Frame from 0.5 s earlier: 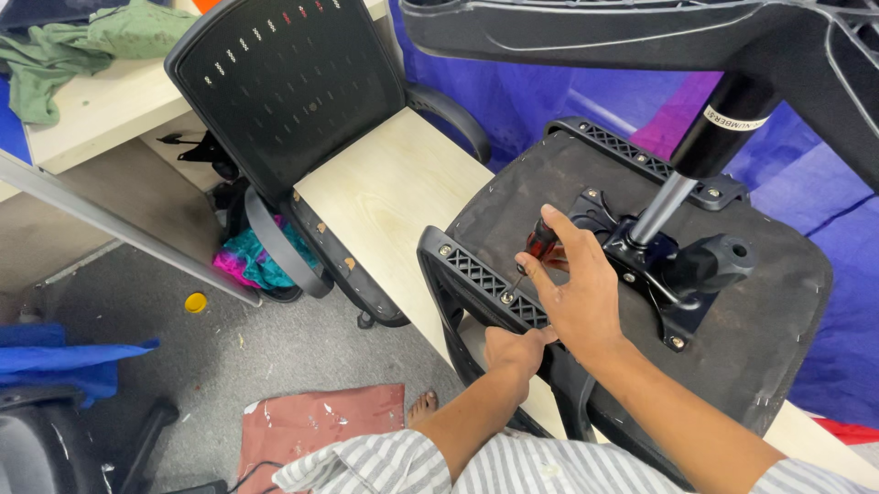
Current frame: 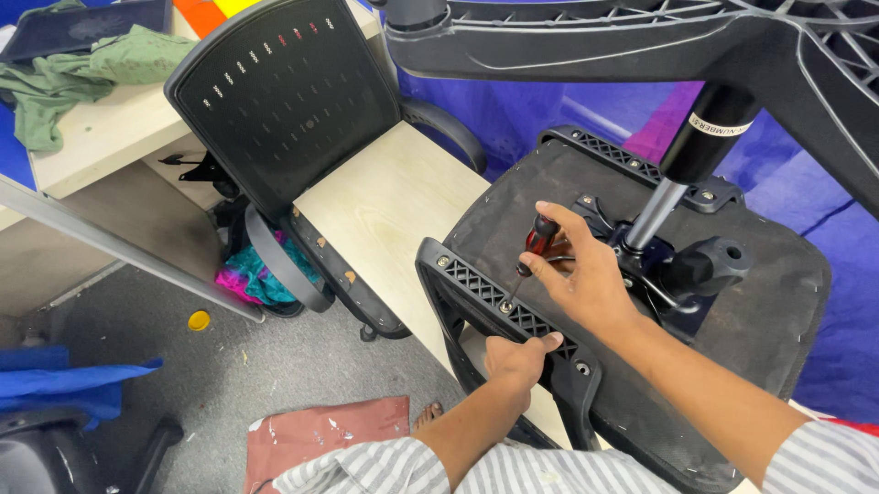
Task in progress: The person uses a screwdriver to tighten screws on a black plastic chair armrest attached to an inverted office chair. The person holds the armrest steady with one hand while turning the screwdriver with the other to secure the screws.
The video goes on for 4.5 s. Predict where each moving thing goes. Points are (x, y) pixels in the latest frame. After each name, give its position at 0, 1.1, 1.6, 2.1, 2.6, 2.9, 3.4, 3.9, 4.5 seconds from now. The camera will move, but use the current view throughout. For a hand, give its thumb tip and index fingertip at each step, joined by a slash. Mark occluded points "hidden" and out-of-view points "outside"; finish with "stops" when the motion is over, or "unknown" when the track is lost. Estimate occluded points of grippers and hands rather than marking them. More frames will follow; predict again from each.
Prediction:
red and black screwdriver: (533, 254) (530, 255) (519, 262) (511, 265) (513, 263) (524, 268) (528, 267) (516, 272) (523, 267)
left hand: (556, 338)/(522, 347) (564, 333)/(545, 342) (599, 351)/(580, 364) (595, 357)/(556, 375) (598, 358)/(560, 375) stops
right hand: (527, 261)/(544, 206) (522, 245)/(533, 234) (523, 261)/(534, 251) (517, 267)/(526, 255) (535, 261)/(514, 259) (527, 270)/(546, 261) (545, 276)/(550, 267) (524, 273)/(526, 272) (509, 258)/(537, 258)

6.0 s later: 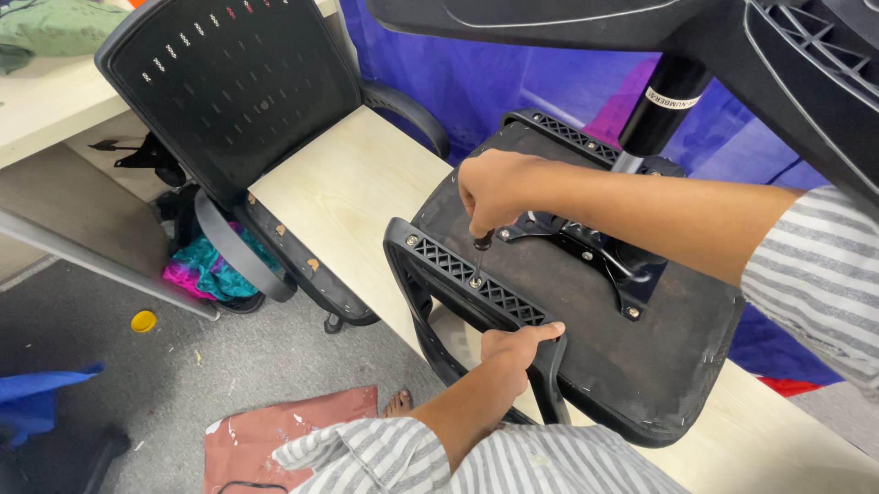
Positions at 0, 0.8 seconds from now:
right hand: (483, 232)/(487, 223) (498, 242)/(496, 234)

